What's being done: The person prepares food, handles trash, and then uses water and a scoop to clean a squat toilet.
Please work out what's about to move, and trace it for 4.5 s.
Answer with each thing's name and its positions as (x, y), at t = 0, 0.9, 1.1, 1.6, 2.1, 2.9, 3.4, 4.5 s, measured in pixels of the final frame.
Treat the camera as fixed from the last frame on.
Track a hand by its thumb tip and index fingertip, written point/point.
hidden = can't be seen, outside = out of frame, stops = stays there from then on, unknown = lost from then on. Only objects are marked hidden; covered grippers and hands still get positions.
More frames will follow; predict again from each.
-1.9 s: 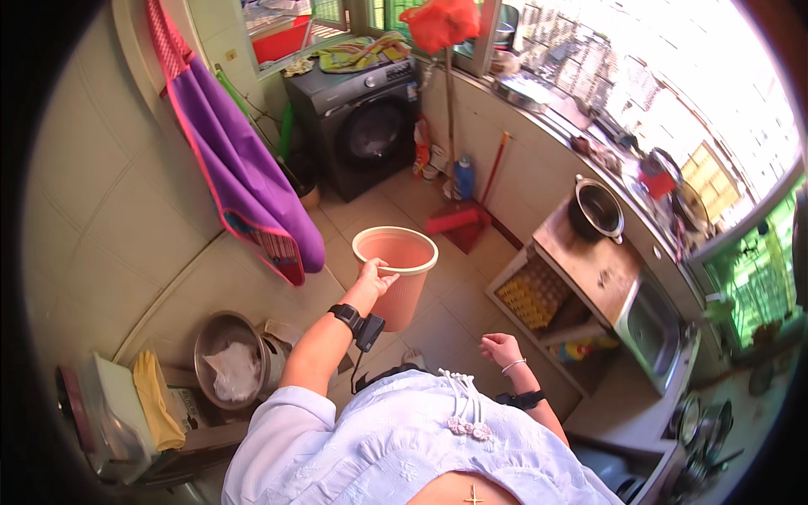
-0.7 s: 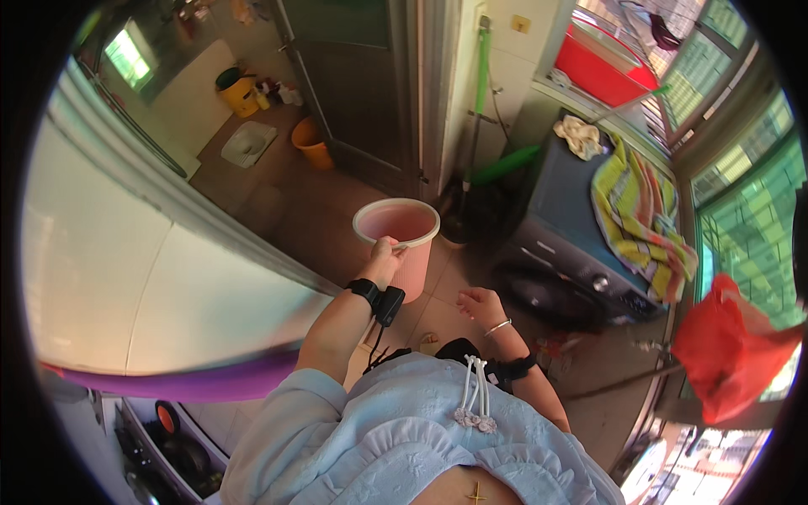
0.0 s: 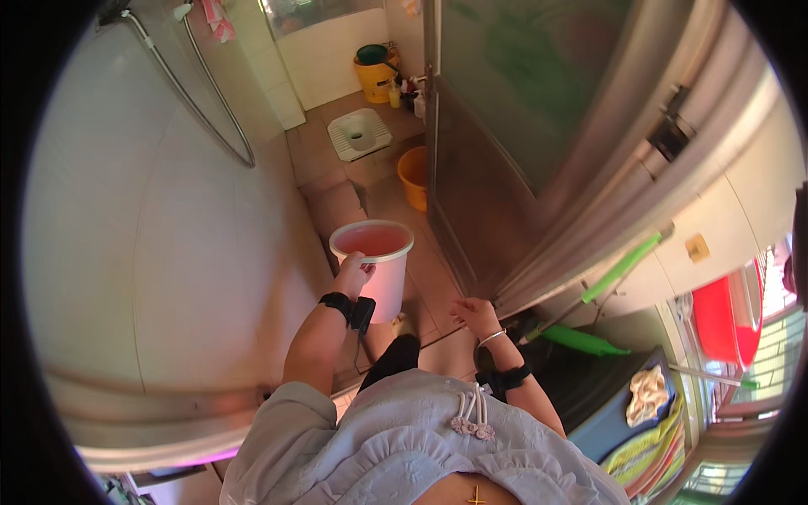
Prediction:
pink plastic waste bin: (372, 265) (328, 178) (340, 174) (344, 170) (355, 186) (355, 208) (365, 201) (309, 162)
left hand: (363, 249)/(365, 250) (317, 185)/(321, 181) (331, 163)/(333, 171) (358, 161)/(355, 160) (347, 161)/(344, 154) (347, 179)/(343, 177) (353, 184)/(353, 180) (293, 157)/(294, 160)
right hand: (455, 301)/(453, 301) (414, 206)/(415, 212) (443, 247)/(441, 252) (589, 316)/(585, 315) (634, 256)/(642, 251) (638, 247)/(637, 244) (609, 316)/(602, 311) (385, 166)/(388, 165)

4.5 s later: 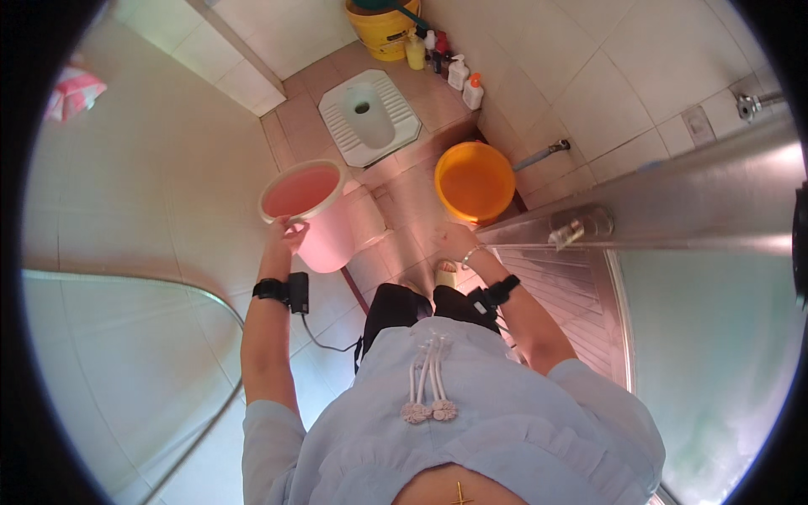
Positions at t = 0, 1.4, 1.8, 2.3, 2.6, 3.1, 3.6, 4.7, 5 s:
pink plastic waste bin: (311, 215) (319, 137) (320, 130) (322, 134) (319, 131) (323, 130) (329, 126) (326, 122) (317, 126)
teal long-handled water scoop: (383, 4) (383, 4) (383, 4) (383, 4) (383, 4) outside outside outside outside
left hand: (285, 214)/(288, 217) (306, 149)/(307, 153) (306, 142)/(306, 148) (305, 142)/(305, 147) (310, 138)/(310, 143) (324, 121)/(324, 126) (350, 100)/(347, 104) (334, 108)/(331, 114) (316, 118)/(314, 125)
right hand: (430, 235)/(434, 225) (407, 2)/outside outside outside (418, 21)/(430, 18) (402, 22)/(409, 22) (425, 17)/(426, 13) (406, 24)/(412, 25) (408, 29)/(411, 30)

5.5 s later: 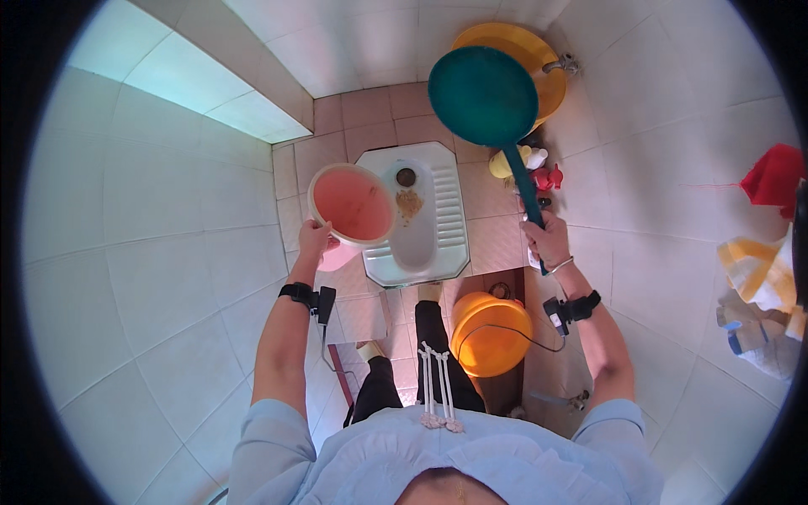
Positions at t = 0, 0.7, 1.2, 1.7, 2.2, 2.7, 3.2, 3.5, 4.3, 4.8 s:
pink plastic waste bin: (350, 211) (331, 216) (328, 221) (327, 249) (334, 248) (346, 239) (348, 235) (352, 233) (362, 223) (341, 239)
teal long-handled water scoop: (489, 109) (386, 201) (345, 200) (293, 229) (388, 174) (434, 167) (450, 160) (459, 152) (530, 58) (493, 92)
left hand: (331, 216)/(328, 220) (314, 234)/(314, 235) (307, 243)/(308, 243) (303, 250)/(304, 252) (323, 248)/(320, 251) (353, 229)/(347, 231) (363, 222)/(357, 224) (370, 221)/(364, 222) (415, 205)/(412, 200) (390, 214)/(384, 213)
right hand: (522, 223)/(527, 228) (454, 283)/(463, 282) (436, 271)/(444, 266) (412, 285)/(414, 276) (453, 285)/(461, 279) (475, 280)/(484, 275) (483, 273)/(493, 268) (488, 266)/(499, 262) (574, 156)/(583, 152) (535, 148)/(543, 158)

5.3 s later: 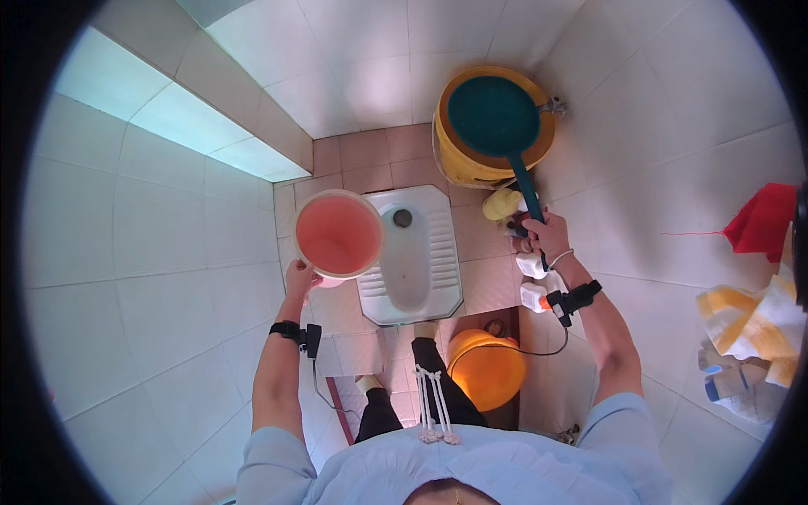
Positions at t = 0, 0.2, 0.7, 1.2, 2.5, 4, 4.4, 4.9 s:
pink plastic waste bin: (338, 237) (329, 240) (332, 238) (324, 243) (352, 234) (354, 262) (352, 262) (349, 266)
teal long-handled water scoop: (497, 125) (486, 126) (393, 203) (383, 209) (454, 138) (499, 148) (507, 134) (492, 124)
left hand: (312, 258)/(310, 261) (308, 257)/(307, 261) (309, 258)/(308, 262) (302, 269)/(301, 268) (321, 250)/(317, 249) (361, 249)/(355, 251) (371, 251)/(365, 251) (398, 256)/(396, 251)
right hand: (525, 220)/(526, 221) (528, 233)/(530, 236) (470, 301)/(478, 304) (467, 302)/(477, 296) (504, 267)/(512, 261) (522, 271)/(528, 270) (531, 256)/(536, 255) (538, 251)/(550, 246)

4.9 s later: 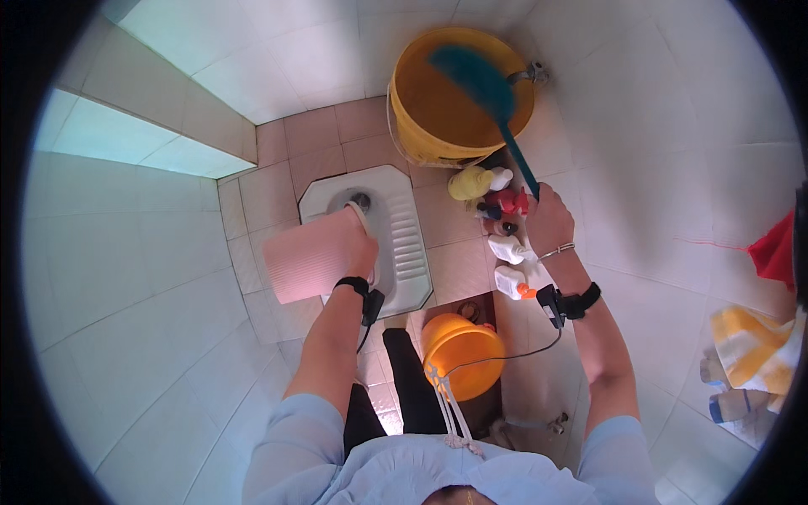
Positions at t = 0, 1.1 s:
pink plastic waste bin: (318, 254) (277, 232)
teal long-handled water scoop: (482, 88) (444, 114)
left hand: (371, 239)/(368, 236) (261, 262)/(261, 264)
right hand: (528, 197)/(537, 193) (504, 256)/(512, 260)

